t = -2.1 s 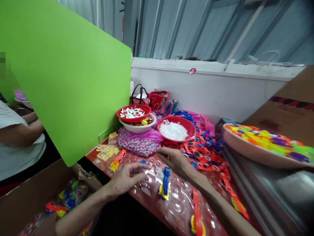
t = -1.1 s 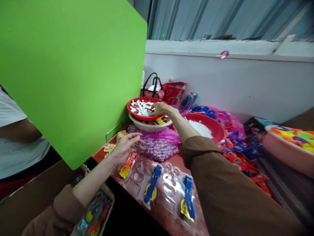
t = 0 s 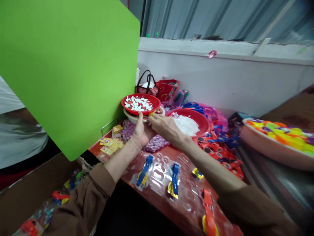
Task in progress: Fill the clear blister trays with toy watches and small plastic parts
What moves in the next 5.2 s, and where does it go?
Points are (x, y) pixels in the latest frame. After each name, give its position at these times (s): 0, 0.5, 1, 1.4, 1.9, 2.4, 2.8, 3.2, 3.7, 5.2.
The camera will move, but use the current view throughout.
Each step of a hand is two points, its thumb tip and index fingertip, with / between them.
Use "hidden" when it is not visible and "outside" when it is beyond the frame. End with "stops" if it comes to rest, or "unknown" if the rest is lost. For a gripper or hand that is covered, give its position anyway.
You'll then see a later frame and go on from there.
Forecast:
bunch of red-and-white plastic pieces: (148, 123) (186, 189) (165, 180) (134, 181) (129, 185) (123, 176) (124, 177) (123, 179) (116, 176) (113, 182)
white T-shaped plastic piece: hidden hidden hidden hidden hidden hidden hidden (140, 154) (134, 159) (134, 159)
left hand: (142, 113)/(154, 117) (178, 174)/(189, 180) (162, 166)/(166, 168) (136, 170)/(138, 170) (134, 178)/(132, 176) (131, 171)/(128, 166) (131, 172)/(128, 169) (130, 174)/(127, 170) (124, 172)/(122, 170) (119, 176)/(120, 173)
right hand: (153, 122)/(150, 123) (212, 192)/(204, 183) (157, 153)/(155, 155) (135, 148)/(135, 147) (136, 148)/(135, 148) (139, 143)/(139, 146) (156, 151)/(157, 152) (144, 152)/(143, 153) (136, 155)/(135, 154) (127, 182)/(125, 183)

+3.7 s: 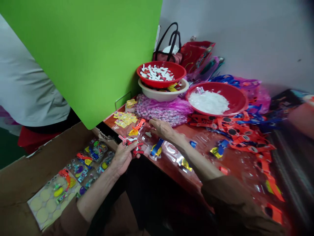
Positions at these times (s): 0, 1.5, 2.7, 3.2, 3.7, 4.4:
bunch of red-and-white plastic pieces: (133, 146) (130, 150) (124, 146) (162, 179) (187, 187) (172, 176)
white T-shaped plastic piece: hidden hidden hidden hidden (198, 158) (172, 143)
left hand: (141, 142)/(137, 141) (136, 145)/(136, 143) (131, 142)/(131, 140) (171, 167)/(170, 174) (199, 178)/(190, 175) (181, 167)/(177, 167)
right hand: (150, 129)/(149, 128) (143, 151)/(141, 152) (129, 117)/(130, 117) (162, 159)/(160, 162) (208, 159)/(204, 159) (177, 140)/(175, 139)

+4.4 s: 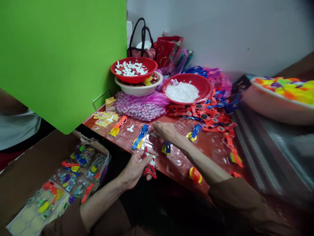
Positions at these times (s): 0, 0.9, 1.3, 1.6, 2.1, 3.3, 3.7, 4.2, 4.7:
bunch of red-and-white plastic pieces: (150, 165) (193, 209) (189, 209) (185, 207) (176, 197) (222, 219) (214, 205) (222, 202) (241, 222)
white T-shaped plastic piece: hidden hidden hidden (203, 172) (181, 150) stops
white T-shaped plastic piece: hidden hidden hidden hidden hidden (227, 215) (216, 172) (212, 172) (218, 172)
left hand: (155, 154)/(155, 156) (212, 201)/(202, 199) (208, 201)/(196, 197) (202, 203)/(192, 195) (188, 191)/(181, 185) (240, 216)/(224, 200) (231, 205)/(214, 191) (242, 201)/(220, 185) (272, 234)/(237, 198)
right hand: (157, 131)/(155, 131) (194, 185)/(193, 188) (190, 186)/(189, 187) (210, 171)/(205, 171) (185, 150)/(183, 151) (244, 217)/(232, 206) (227, 175)/(226, 176) (225, 176)/(214, 167) (248, 225)/(240, 213)

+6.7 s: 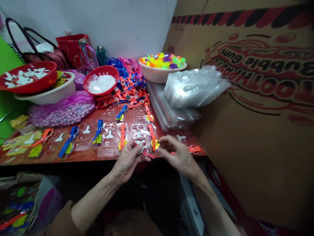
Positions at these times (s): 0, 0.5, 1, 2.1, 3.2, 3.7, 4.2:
bunch of red-and-white plastic pieces: (142, 149) (122, 144) (108, 141) (101, 142) (91, 145) (30, 112) (24, 79)
white T-shaped plastic piece: hidden hidden hidden (103, 136) (115, 109) (115, 111) hidden
left hand: (145, 142)/(145, 140) (126, 141)/(125, 137) (109, 134)/(112, 133) (106, 139)/(109, 135) (91, 139)/(98, 139) (32, 108)/(36, 104) (26, 75)/(25, 75)
right hand: (159, 147)/(158, 145) (131, 147)/(125, 148) (137, 109)/(139, 110) (105, 134)/(109, 136) (113, 104)/(115, 107) (113, 107)/(112, 107) (113, 111)/(112, 112)

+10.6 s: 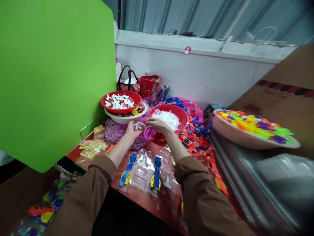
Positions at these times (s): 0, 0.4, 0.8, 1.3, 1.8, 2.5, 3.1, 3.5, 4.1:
handful of toy eyeballs: (139, 126) (139, 130) (157, 148) (188, 196) outside outside outside outside outside
small toy eyeball: hidden (167, 132) (247, 208) outside (239, 218) (216, 199) (218, 202) (218, 202) hidden
small toy eyeball: hidden hidden hidden hidden hidden hidden outside (220, 198) (202, 188)
left hand: (136, 121)/(138, 120) (134, 122)/(141, 124) (153, 138)/(160, 139) (181, 180)/(194, 185) (206, 227)/outside (208, 222)/(227, 235) (206, 223)/(222, 235) (205, 224)/outside (204, 218)/(223, 232)
right hand: (144, 123)/(145, 123) (166, 132)/(167, 129) (243, 209)/(238, 198) outside (238, 210)/(236, 212) (214, 192)/(215, 194) outside (218, 196)/(222, 203) (202, 187)/(205, 188)

